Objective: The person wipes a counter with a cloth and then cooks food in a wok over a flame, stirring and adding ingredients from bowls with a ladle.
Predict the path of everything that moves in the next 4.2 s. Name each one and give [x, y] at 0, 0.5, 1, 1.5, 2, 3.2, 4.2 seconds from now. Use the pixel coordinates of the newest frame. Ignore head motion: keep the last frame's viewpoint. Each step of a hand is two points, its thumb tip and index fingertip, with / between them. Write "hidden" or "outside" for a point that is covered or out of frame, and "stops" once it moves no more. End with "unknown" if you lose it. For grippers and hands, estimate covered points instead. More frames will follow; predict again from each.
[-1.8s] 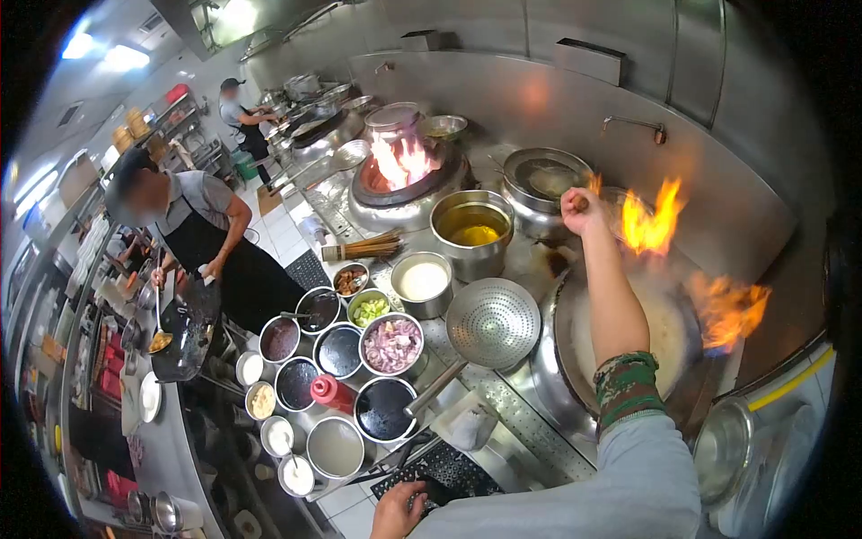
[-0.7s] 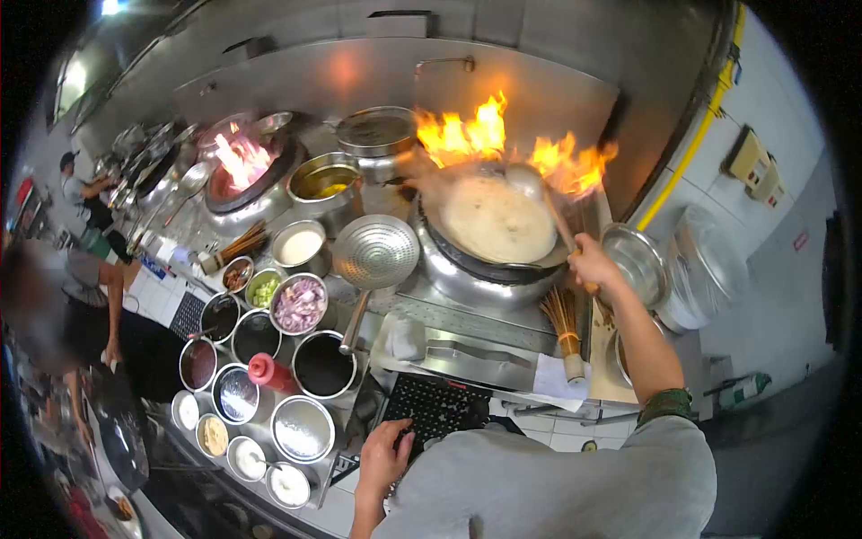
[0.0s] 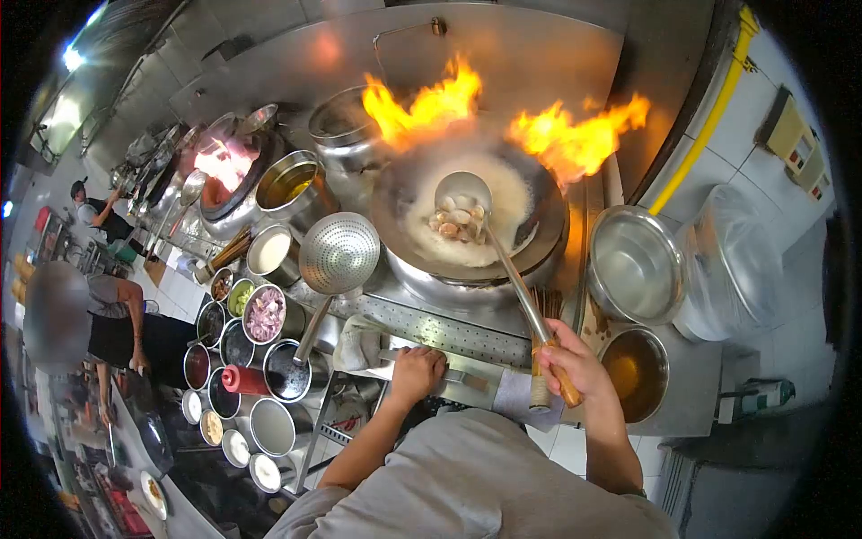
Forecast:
long steel ladle with wooden handle: [504, 259] [491, 256] [493, 261] [495, 282] [452, 265] [396, 226] [463, 257]
left hand: [443, 360]/[441, 360] [438, 365]/[434, 365] [435, 369]/[433, 367] [435, 370]/[433, 367] [434, 370]/[432, 367] [395, 393]/[401, 380] [395, 395]/[399, 388]
right hand: [544, 350]/[537, 326] [524, 368]/[531, 331] [525, 376]/[533, 338] [555, 410]/[556, 368] [537, 373]/[523, 344] [464, 348]/[465, 304] [534, 353]/[527, 325]

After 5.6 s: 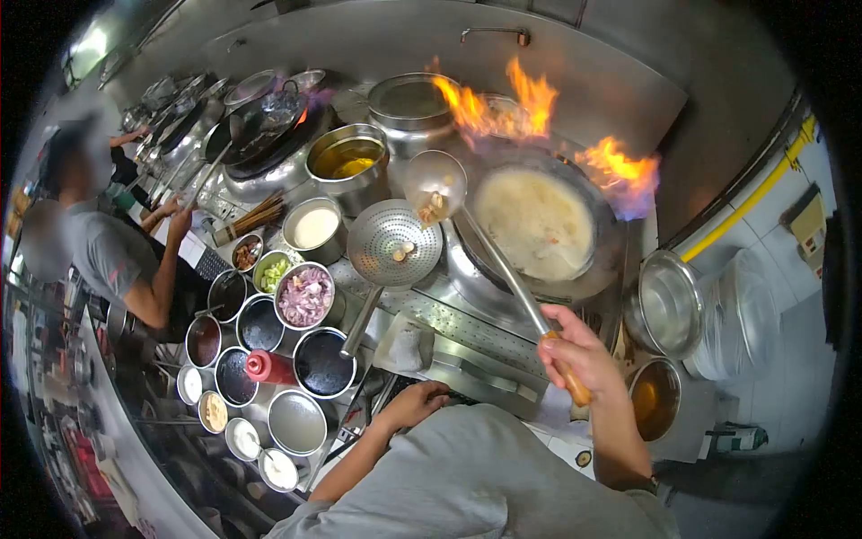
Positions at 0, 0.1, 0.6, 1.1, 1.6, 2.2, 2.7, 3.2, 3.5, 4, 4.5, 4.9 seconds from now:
long steel ladle with wooden handle: [490, 248] [477, 245] [596, 241] [584, 281] [580, 285] [598, 303] [570, 292] [529, 224] [581, 232] [562, 271] [566, 261] [563, 260]
left hand: [446, 400]/[447, 391] [445, 401]/[446, 391] [450, 400]/[450, 394] [460, 388]/[461, 380] [479, 374]/[480, 362] [481, 383]/[483, 368] stops
right hand: [545, 345]/[538, 310] [521, 342]/[520, 305] [600, 320]/[608, 290] [611, 353]/[606, 332] [599, 386]/[605, 353] [635, 408]/[636, 369] [632, 400]/[625, 362] [554, 320]/[560, 278] [585, 301]/[592, 274] [602, 345]/[594, 322] [592, 353]/[595, 316] [598, 348]/[598, 313]

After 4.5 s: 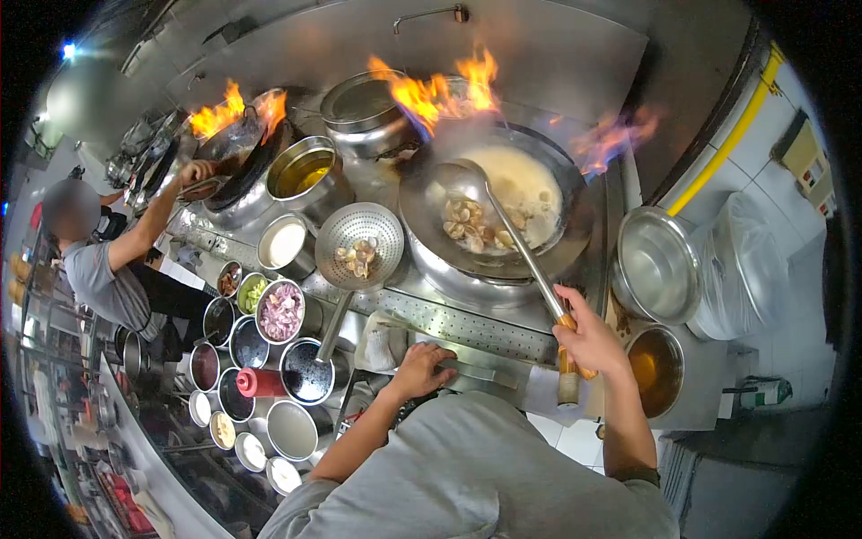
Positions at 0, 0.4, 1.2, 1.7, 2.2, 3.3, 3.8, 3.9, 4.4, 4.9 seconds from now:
long steel ladle with wooden handle: [515, 239] [510, 238] [513, 269] [418, 244] [438, 208] [529, 254] [536, 251] [541, 254] [539, 262] [534, 272]
right hand: [557, 334]/[558, 293] [562, 329]/[560, 289] [593, 368]/[582, 332] [500, 349]/[491, 307] [480, 305]/[486, 258] [577, 349]/[570, 315] [560, 356]/[567, 317] [564, 356]/[571, 318] [565, 361]/[568, 326] [587, 370]/[580, 339]

